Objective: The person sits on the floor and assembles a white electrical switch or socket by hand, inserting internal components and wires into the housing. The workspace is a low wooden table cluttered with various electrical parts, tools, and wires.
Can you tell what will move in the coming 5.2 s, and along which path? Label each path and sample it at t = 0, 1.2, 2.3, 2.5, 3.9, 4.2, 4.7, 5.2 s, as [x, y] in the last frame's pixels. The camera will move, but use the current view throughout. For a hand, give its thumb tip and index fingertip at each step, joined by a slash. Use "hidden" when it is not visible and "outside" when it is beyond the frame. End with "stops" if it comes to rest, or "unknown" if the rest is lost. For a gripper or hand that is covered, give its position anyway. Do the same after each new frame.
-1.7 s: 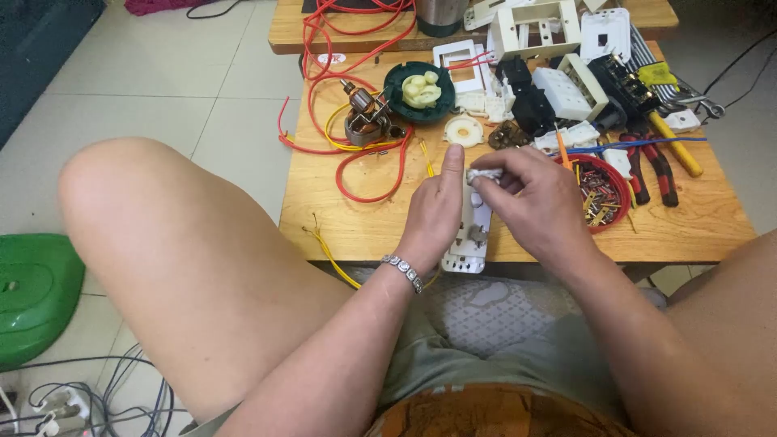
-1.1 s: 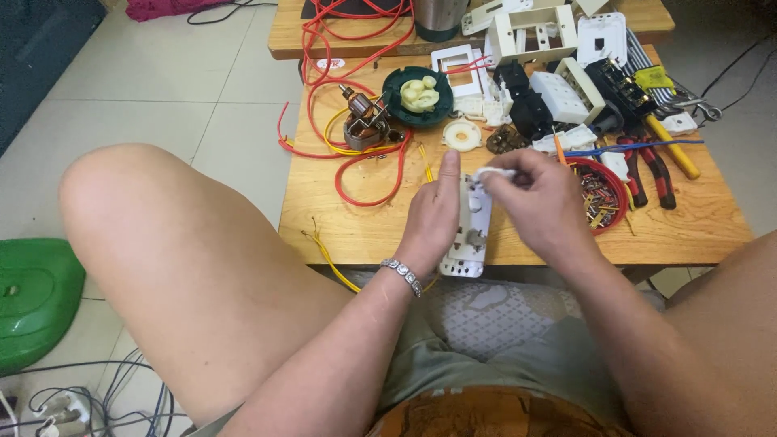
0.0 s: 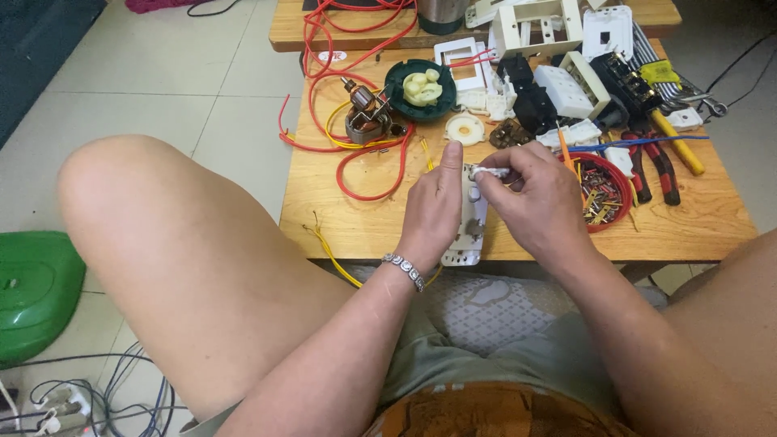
white electrical socket with switch: [467, 216] [460, 200] [462, 209] [466, 211] [462, 203] [434, 180] [462, 208] [437, 186]
crumpled white tissue: [489, 174] [498, 161] [483, 178] [491, 171] [490, 163] [469, 185] [491, 172] [469, 188]
left hand: [451, 142]/[470, 200] [415, 134]/[457, 190] [421, 135]/[461, 192] [426, 138]/[465, 192] [446, 147]/[452, 171] [398, 130]/[414, 151] [467, 150]/[468, 177] [400, 136]/[419, 160]
right hand: [483, 181]/[488, 170] [497, 161]/[501, 157] [480, 185]/[479, 171] [489, 178]/[491, 165] [493, 164]/[490, 162] [478, 187]/[470, 189] [492, 172]/[487, 177] [472, 192]/[468, 198]

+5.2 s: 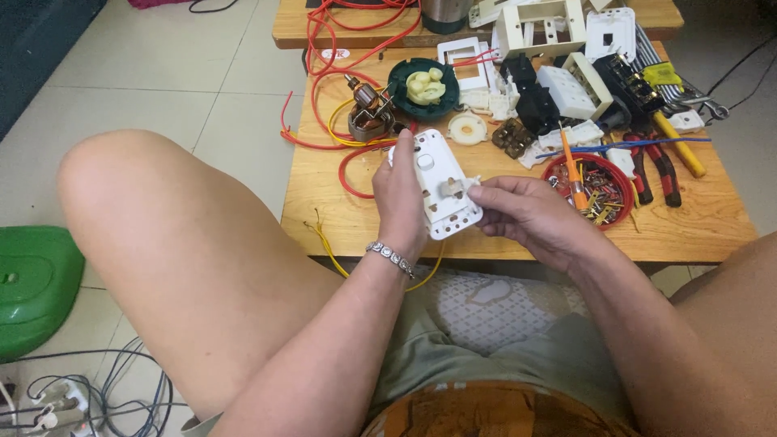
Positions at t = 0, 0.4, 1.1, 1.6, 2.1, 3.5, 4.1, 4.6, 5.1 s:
white electrical socket with switch: [438, 185] [489, 174] [490, 164] [500, 174] [502, 178] [497, 171] [490, 171] [497, 176] [501, 177]
crumpled white tissue: [471, 187] [528, 145] [490, 161] [505, 165] [506, 168] [514, 161] [495, 174] [518, 168] [533, 152]
left hand: [402, 134]/[421, 159] [456, 149]/[459, 149] [465, 153]/[474, 156] [476, 162]/[482, 165] [479, 163]/[484, 168] [469, 157]/[478, 166] [462, 157]/[469, 165] [468, 163]/[473, 170] [474, 163]/[478, 172]
right hand: [473, 191]/[469, 197] [529, 158]/[537, 152] [497, 173]/[491, 156] [518, 169]/[511, 148] [514, 166]/[509, 142] [517, 164]/[522, 159] [492, 181]/[496, 175] [531, 164]/[521, 153] [535, 154]/[539, 144]

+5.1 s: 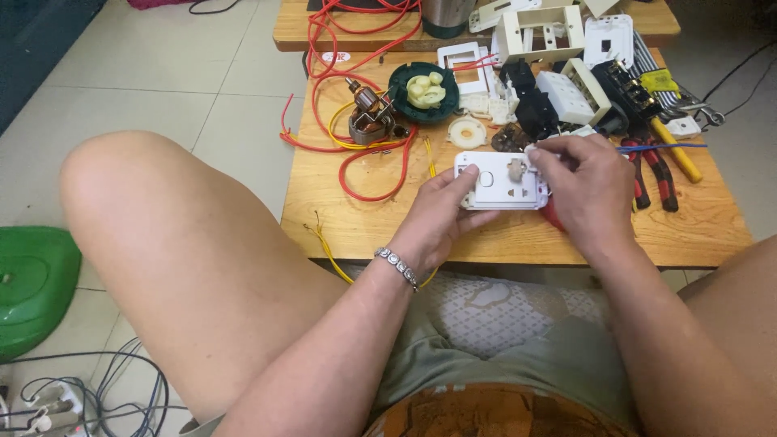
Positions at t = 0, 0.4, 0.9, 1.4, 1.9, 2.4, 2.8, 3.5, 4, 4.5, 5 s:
white electrical socket with switch: [501, 180] [498, 178] [483, 170] [494, 172] [496, 175] [502, 178] [498, 173] stops
crumpled white tissue: [533, 155] [515, 165] [516, 164] [540, 150] [553, 145] [557, 147] [558, 146] [540, 152] [546, 144] stops
left hand: [475, 166]/[478, 174] [468, 164]/[476, 171] [454, 159]/[462, 167] [464, 162]/[470, 169] [467, 169]/[481, 170] [473, 172]/[486, 173] [463, 169]/[477, 168] [460, 168]/[467, 172] stops
right hand: [534, 158]/[538, 148] [521, 160]/[526, 154] [527, 172]/[523, 156] [547, 153]/[546, 147] [559, 147]/[556, 144] [567, 146]/[564, 140] [571, 140]/[571, 134] [535, 159]/[541, 147] [548, 142]/[554, 135] [549, 152]/[559, 147] [557, 144]/[561, 139]

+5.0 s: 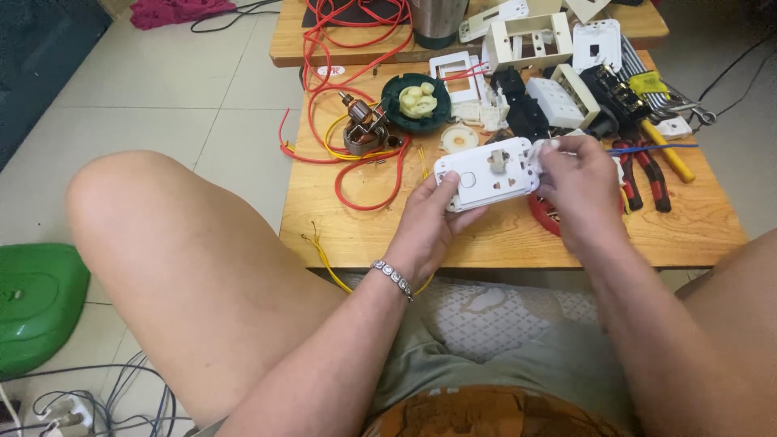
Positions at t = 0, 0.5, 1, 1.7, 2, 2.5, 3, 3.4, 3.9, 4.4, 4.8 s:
white electrical socket with switch: [487, 174] [480, 167] [479, 167] [469, 158] [470, 154] [471, 156] [474, 160] [473, 161] [482, 168] stops
crumpled white tissue: [540, 149] [537, 146] [532, 149] [523, 166] [548, 150] [541, 154] [540, 155] [538, 148] [483, 170] [493, 163] [536, 142]
left hand: [451, 174]/[460, 173] [446, 170]/[455, 169] [443, 169]/[453, 169] [435, 162]/[444, 162] [433, 161]/[441, 160] [436, 161]/[445, 161] [441, 162]/[449, 162] [439, 163]/[449, 164] [455, 164]/[462, 167] [460, 168]/[468, 171] [454, 170]/[464, 172]
right hand: [548, 149]/[552, 142] [549, 145]/[555, 136] [543, 147]/[545, 140] [530, 157]/[534, 147] [566, 141]/[568, 135] [553, 143]/[555, 138] [552, 144]/[554, 139] [545, 144]/[552, 133] [480, 175]/[489, 166] [490, 169]/[500, 163] [530, 149]/[545, 144]

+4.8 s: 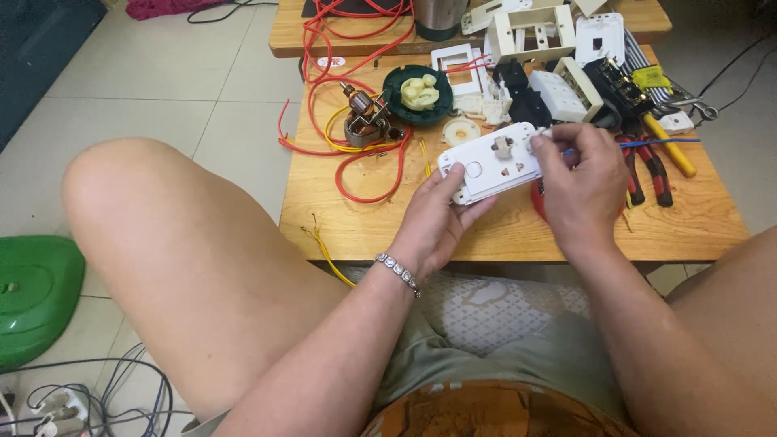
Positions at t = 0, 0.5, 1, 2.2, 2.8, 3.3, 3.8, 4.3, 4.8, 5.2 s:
white electrical socket with switch: [489, 163] [479, 160] [479, 167] [477, 167] [467, 158] [467, 165] [472, 176] [437, 161] [453, 171] [471, 182]
crumpled white tissue: [540, 137] [498, 157] [511, 157] [503, 162] [496, 161] [506, 163] [518, 155] [461, 183] [459, 184] [481, 164]
left hand: [456, 165]/[467, 167] [447, 162]/[457, 163] [448, 168]/[456, 170] [446, 166]/[455, 168] [443, 160]/[446, 158] [465, 180]/[450, 161] [465, 166]/[464, 172] [426, 151]/[431, 159] [412, 149]/[444, 163] [430, 153]/[462, 172]
right hand: [534, 144]/[549, 139] [492, 165]/[507, 158] [524, 158]/[519, 137] [503, 172]/[505, 158] [497, 171]/[495, 156] [502, 167]/[506, 156] [511, 162]/[516, 151] [460, 190]/[460, 177] [452, 195]/[457, 173] [491, 176]/[487, 163]

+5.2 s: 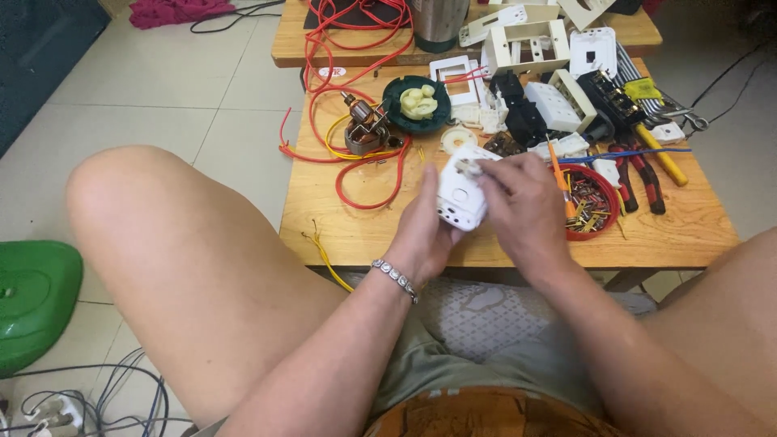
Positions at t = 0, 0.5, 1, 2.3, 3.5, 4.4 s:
white electrical socket with switch: [466, 186] [461, 191] [463, 201] [466, 196] [463, 210] [434, 162]
crumpled white tissue: [476, 169] [443, 186] [445, 182] [452, 193] [454, 186] [444, 201]
left hand: [426, 157]/[457, 176] [432, 166]/[450, 181] [433, 160]/[456, 184] [430, 164]/[463, 182] [426, 152]/[474, 197] [432, 153]/[432, 150]
right hand: [486, 180]/[482, 168] [448, 201]/[447, 183] [447, 193]/[446, 185] [449, 203]/[447, 191] [463, 186]/[455, 179] [448, 201]/[443, 184]

